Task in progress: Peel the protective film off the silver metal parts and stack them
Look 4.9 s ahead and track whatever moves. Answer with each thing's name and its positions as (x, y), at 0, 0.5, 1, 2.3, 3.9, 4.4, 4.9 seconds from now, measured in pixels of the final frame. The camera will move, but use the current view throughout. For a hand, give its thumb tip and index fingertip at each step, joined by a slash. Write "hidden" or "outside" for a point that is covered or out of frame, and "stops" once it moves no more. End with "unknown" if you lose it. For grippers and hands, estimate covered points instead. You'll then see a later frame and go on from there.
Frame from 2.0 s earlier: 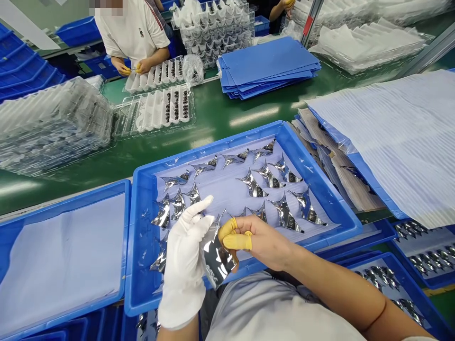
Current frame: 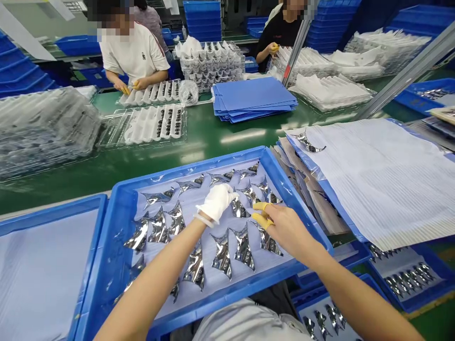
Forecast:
curved silver metal part: (237, 205) (207, 238) (196, 255) (195, 268) (190, 270) (189, 277) (190, 268)
left hand: (236, 184)/(235, 194) (197, 216)/(199, 212) (165, 248)/(181, 236) (192, 228)/(191, 220) (181, 237)/(198, 226) (194, 237)/(206, 231) (171, 245)/(177, 232)
right hand: (256, 214)/(253, 211) (218, 236)/(212, 245) (201, 265)/(206, 265) (204, 250)/(211, 261) (197, 268)/(204, 270) (189, 283)/(201, 283) (198, 268)/(209, 270)

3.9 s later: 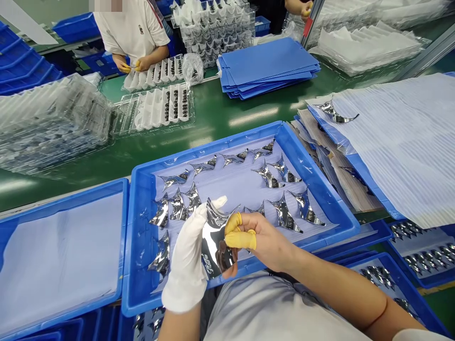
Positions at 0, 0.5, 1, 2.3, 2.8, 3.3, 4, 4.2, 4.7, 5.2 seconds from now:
curved silver metal part: (217, 242) (217, 249) (216, 240) (207, 223) (208, 196) (209, 194) stops
curved silver metal part: (268, 176) (268, 176) (268, 176) (268, 176) (268, 176) (268, 176) (271, 178) (260, 183) (227, 233) (215, 228)
left hand: (202, 213)/(217, 204) (214, 213)/(225, 208) (194, 221)/(198, 209) (184, 200)/(188, 200) (210, 177)/(204, 186) (238, 166)/(236, 166) (268, 166)/(264, 168) (254, 168)/(253, 170) unknown
right hand: (223, 241)/(228, 243) (217, 254)/(227, 255) (223, 241)/(233, 244) (228, 219)/(224, 209) (241, 213)/(235, 206) (245, 213)/(235, 210) (264, 213)/(252, 208) (295, 192)/(288, 184) (236, 230)/(240, 234) (232, 245)/(229, 256)

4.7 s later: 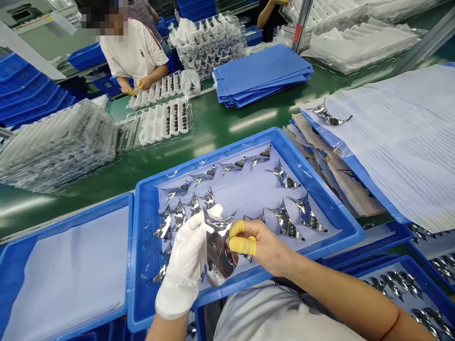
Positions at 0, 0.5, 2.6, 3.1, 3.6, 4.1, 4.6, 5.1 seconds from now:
curved silver metal part: (220, 246) (209, 242) (214, 250) (212, 257) (212, 252) (211, 244) (223, 250) (223, 198)
right hand: (227, 244)/(233, 247) (224, 259)/(222, 271) (218, 247)/(228, 253) (209, 265)/(220, 265) (219, 254)/(228, 261) (223, 259)/(227, 266) (225, 234)/(226, 238) (256, 219)/(249, 218)

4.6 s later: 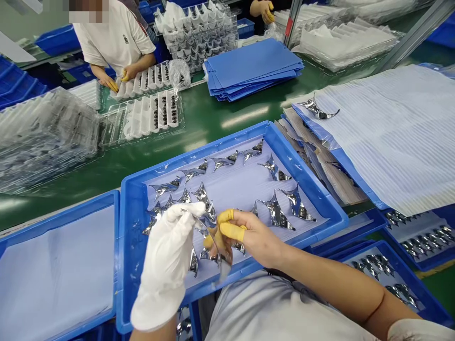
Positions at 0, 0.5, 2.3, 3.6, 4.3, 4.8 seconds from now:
curved silver metal part: (217, 242) (215, 193) (222, 194) stops
curved silver metal part: (274, 169) (274, 169) (211, 230) (208, 229) (219, 241) (222, 244)
left hand: (194, 211)/(197, 207) (217, 172)/(210, 179) unknown
right hand: (218, 225)/(220, 230) (250, 210)/(242, 210) (224, 233)/(223, 238) (225, 247)/(220, 252) (225, 226)/(231, 237) (223, 225)/(230, 235)

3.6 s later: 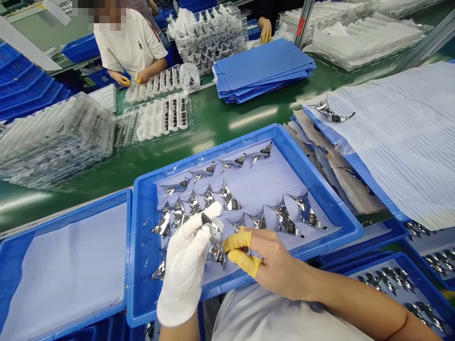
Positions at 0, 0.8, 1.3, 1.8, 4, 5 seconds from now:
curved silver metal part: (215, 233) (226, 245) (228, 250) (221, 243) (225, 244) (226, 245)
left hand: (206, 226)/(205, 203) (218, 214)/(217, 201) (219, 205)/(219, 207) (209, 215)/(218, 204) unknown
right hand: (231, 252)/(226, 257) (232, 232)/(237, 242) (230, 231)/(237, 241) (225, 240)/(234, 245) (228, 247)/(234, 251) (232, 230)/(237, 239)

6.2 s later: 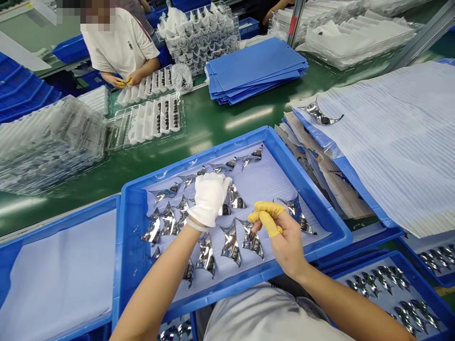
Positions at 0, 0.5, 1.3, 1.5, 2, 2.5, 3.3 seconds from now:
curved silver metal part: (164, 193) (176, 201) (211, 222) (211, 227) (182, 247) (184, 253) (197, 254)
right hand: (262, 212)/(255, 208) (253, 218)/(246, 214) (222, 218)/(222, 232) (223, 225)/(225, 233) (215, 256)/(216, 271) (215, 258)/(216, 275) (217, 239)/(223, 250)

